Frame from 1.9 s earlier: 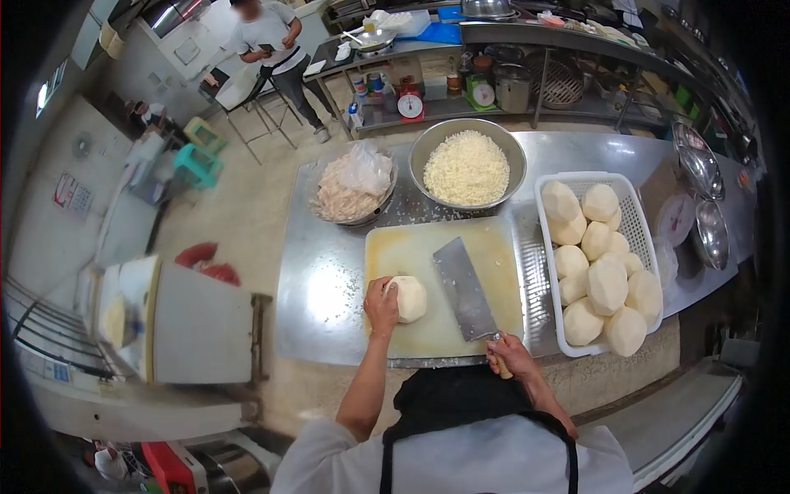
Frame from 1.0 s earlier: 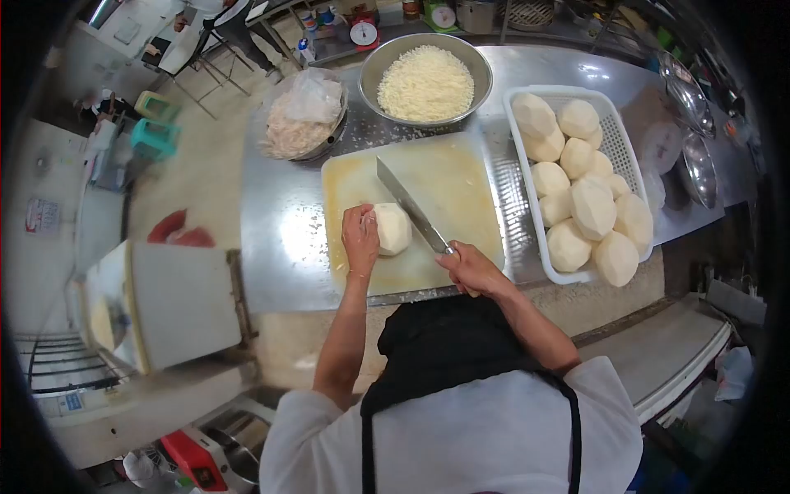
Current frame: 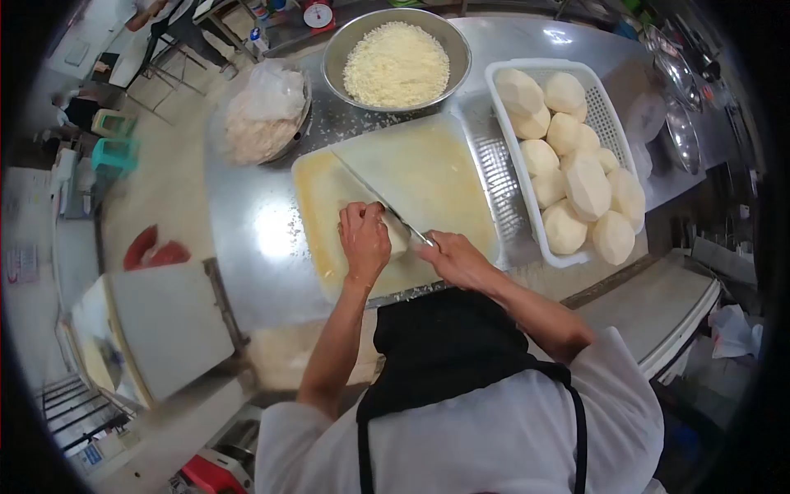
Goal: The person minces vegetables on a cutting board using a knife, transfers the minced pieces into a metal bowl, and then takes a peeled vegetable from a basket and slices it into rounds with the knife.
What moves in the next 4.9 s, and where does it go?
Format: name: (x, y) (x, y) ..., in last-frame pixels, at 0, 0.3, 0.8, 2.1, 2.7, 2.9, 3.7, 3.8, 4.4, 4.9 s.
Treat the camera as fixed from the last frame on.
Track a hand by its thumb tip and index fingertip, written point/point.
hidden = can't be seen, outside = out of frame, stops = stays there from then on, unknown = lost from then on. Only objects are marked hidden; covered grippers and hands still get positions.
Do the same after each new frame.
steel cleaver: (385, 205) (379, 201) (386, 207) (395, 225) (388, 220) (376, 214) (373, 218) (380, 222) (371, 217) (370, 220)
left hand: (376, 220)/(380, 210) (379, 222)/(379, 208) (375, 220)/(376, 210) (372, 225)/(372, 215) (371, 228)/(371, 219) (370, 227)/(370, 216) (369, 229)/(369, 217) stops
right hand: (418, 248)/(428, 253) (414, 246)/(424, 252) (422, 259)/(432, 267) (435, 285)/(442, 289) (426, 279)/(440, 290) (408, 260)/(421, 262) (416, 273)/(428, 276) (425, 284)/(438, 291) (411, 269)/(421, 274) (400, 257)/(411, 261)

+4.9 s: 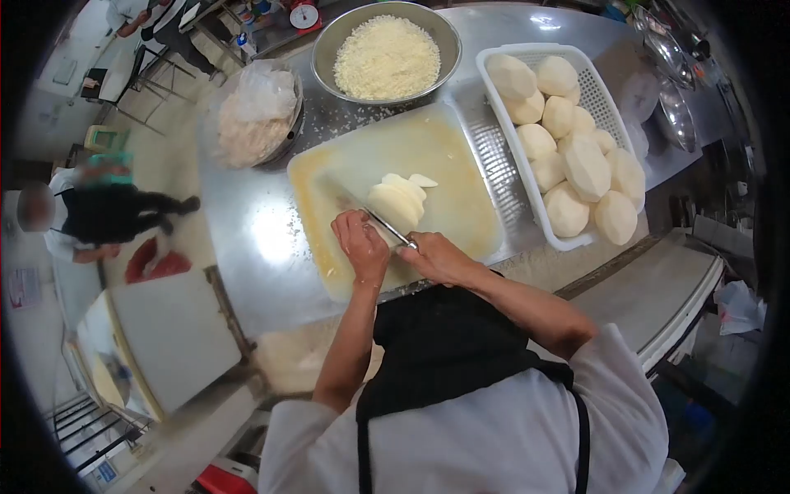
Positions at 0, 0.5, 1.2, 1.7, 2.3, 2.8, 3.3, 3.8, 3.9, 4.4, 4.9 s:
steel cleaver: (370, 214) (368, 213) (388, 227) (378, 202) (470, 168) (453, 201) (463, 186) (474, 176) (474, 174) (402, 219) (405, 222)
peeled round vegetable: (372, 230) (371, 232) (370, 232) (377, 238) (347, 230) (347, 230) (347, 230) (347, 230) (347, 230) (365, 220) (375, 223)
pile of vegetable slices: (397, 201) (397, 201) (397, 201) (397, 201) (408, 196) (404, 196) (402, 206) (417, 181) (414, 187) (405, 190) (405, 190)
left hand: (366, 225)/(366, 216) (363, 229)/(365, 219) (365, 227)/(365, 216) (378, 238)/(349, 217) (426, 208)/(407, 170) (422, 201)/(403, 163) (426, 211)/(417, 184) (437, 177)/(430, 154) (423, 175)/(417, 155) (365, 231)/(341, 212) (358, 226)/(352, 210)
right hand: (403, 249)/(414, 253) (399, 251)/(414, 259) (431, 278)/(438, 275) (416, 236)/(423, 249) (487, 226)/(488, 237) (480, 247)/(482, 262) (487, 243)/(488, 248) (491, 234)/(483, 238) (494, 237)/(489, 235) (447, 264)/(445, 262) (450, 266)/(452, 261)

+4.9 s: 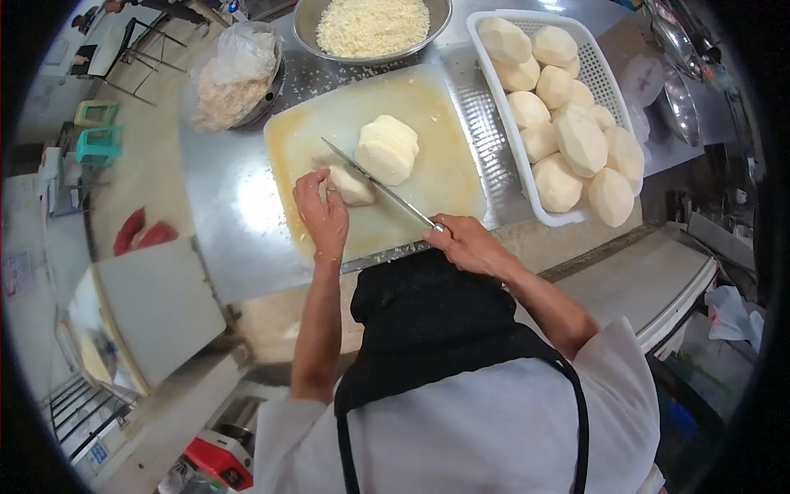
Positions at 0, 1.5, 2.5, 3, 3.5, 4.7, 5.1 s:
steel cleaver: (379, 184) (334, 160) (337, 175) (326, 169) (327, 171) (328, 178) (331, 184)
left hand: (330, 188)/(325, 171) (338, 177)/(334, 168) (333, 185)/(331, 172) (335, 180)/(329, 174) (332, 188)/(329, 181) stops
right hand: (425, 233)/(430, 229) (374, 201)/(389, 205) (382, 223)/(400, 228) (366, 211)/(377, 202) (367, 214)/(384, 216) (367, 219)/(380, 216) (377, 233)/(394, 234)

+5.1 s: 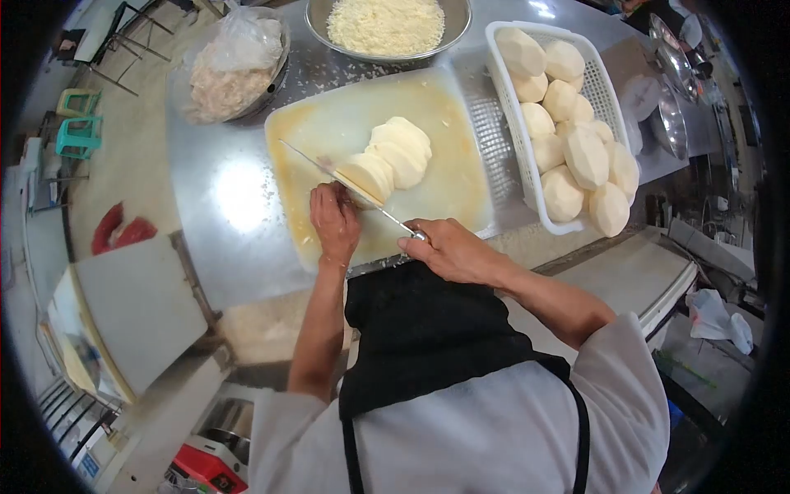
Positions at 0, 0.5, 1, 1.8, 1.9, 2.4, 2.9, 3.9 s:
steel cleaver: (349, 188) (347, 191) (344, 191) (340, 188) (329, 183) (343, 196) (328, 184) (329, 188)
right hand: (402, 242)/(412, 241) (402, 243)/(414, 244) (399, 245)/(402, 232) (383, 231)/(396, 232) (371, 226)/(386, 226) (395, 246)/(404, 244) (377, 231)/(387, 225) (375, 235)/(392, 237)

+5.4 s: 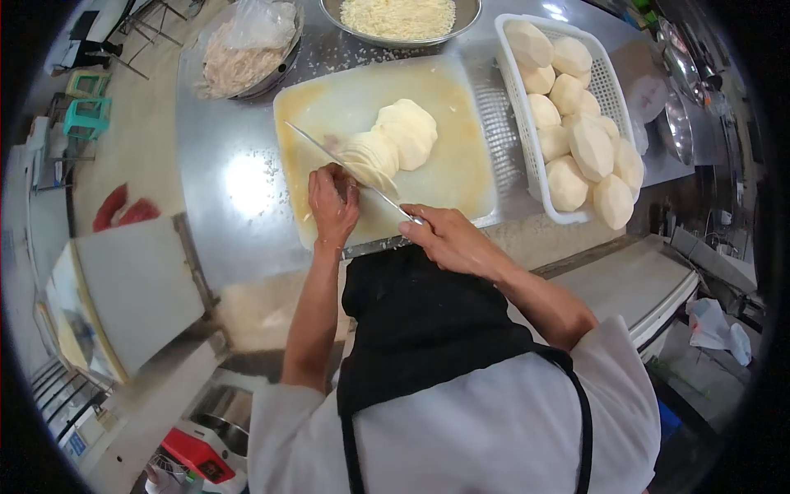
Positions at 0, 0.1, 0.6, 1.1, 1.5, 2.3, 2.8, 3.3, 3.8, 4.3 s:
steel cleaver: (352, 172) (355, 178) (353, 179) (332, 165) (345, 174) (341, 169) (339, 166) (337, 164) (476, 135) (479, 129)
left hand: (349, 184)/(339, 171) (348, 185)/(340, 172) (345, 186)/(341, 178) (342, 186)/(340, 174) (344, 184)/(342, 176) (343, 184)/(342, 175) (342, 186)/(343, 178) (343, 185)/(343, 178) (396, 181)/(365, 134) (429, 166)/(402, 120)
right hand: (402, 226)/(406, 216) (407, 233)/(411, 223) (404, 230)/(409, 219) (376, 208)/(383, 199) (393, 222)/(399, 217) (388, 218)/(398, 219) (388, 210)/(398, 221) (387, 211)/(385, 198) (485, 202)/(476, 195) (490, 192)/(474, 193)

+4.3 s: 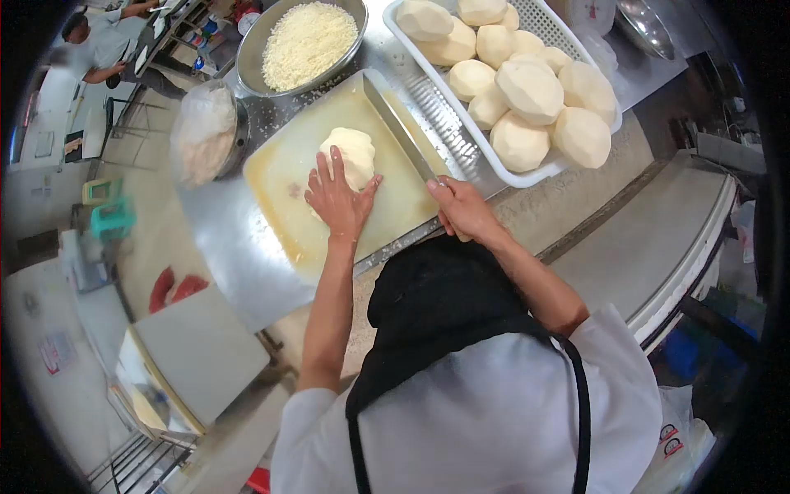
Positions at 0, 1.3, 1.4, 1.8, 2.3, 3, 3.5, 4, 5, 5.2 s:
steel cleaver: (399, 130) (444, 161) (446, 153) (455, 153) (430, 148) (402, 125) (397, 127) (417, 134) (406, 125) (382, 140)
pile of vegetable slices: (346, 165) (333, 156) (333, 156) (333, 156) (333, 156) (333, 156) (334, 162) (336, 158) (339, 143) (333, 152)
large peeled oval vegetable: (530, 89) (530, 89) (530, 89) (530, 89) (530, 89) (293, 204) (279, 228) stops
small peeled round vegetable: (526, 46) (526, 46) (526, 46) (533, 52) (556, 43) (525, 73) stops
left hand: (378, 181)/(334, 152) (515, 43)/(492, 32) (528, 39)/(515, 20) (551, 72)/(552, 58) (561, 107)/(553, 69) (322, 207)/(266, 197) (340, 183)/(306, 164) (331, 172)/(298, 160) (315, 165)/(300, 148) (268, 221)/(264, 206)
right hand: (428, 186)/(425, 190) (454, 173)/(453, 187) (457, 170)/(458, 189) (461, 162)/(472, 190) (448, 169)/(444, 179) (435, 172)/(443, 190) (434, 180)/(442, 192) (451, 193)/(454, 187) (442, 186)/(446, 173) (432, 209)/(427, 190)

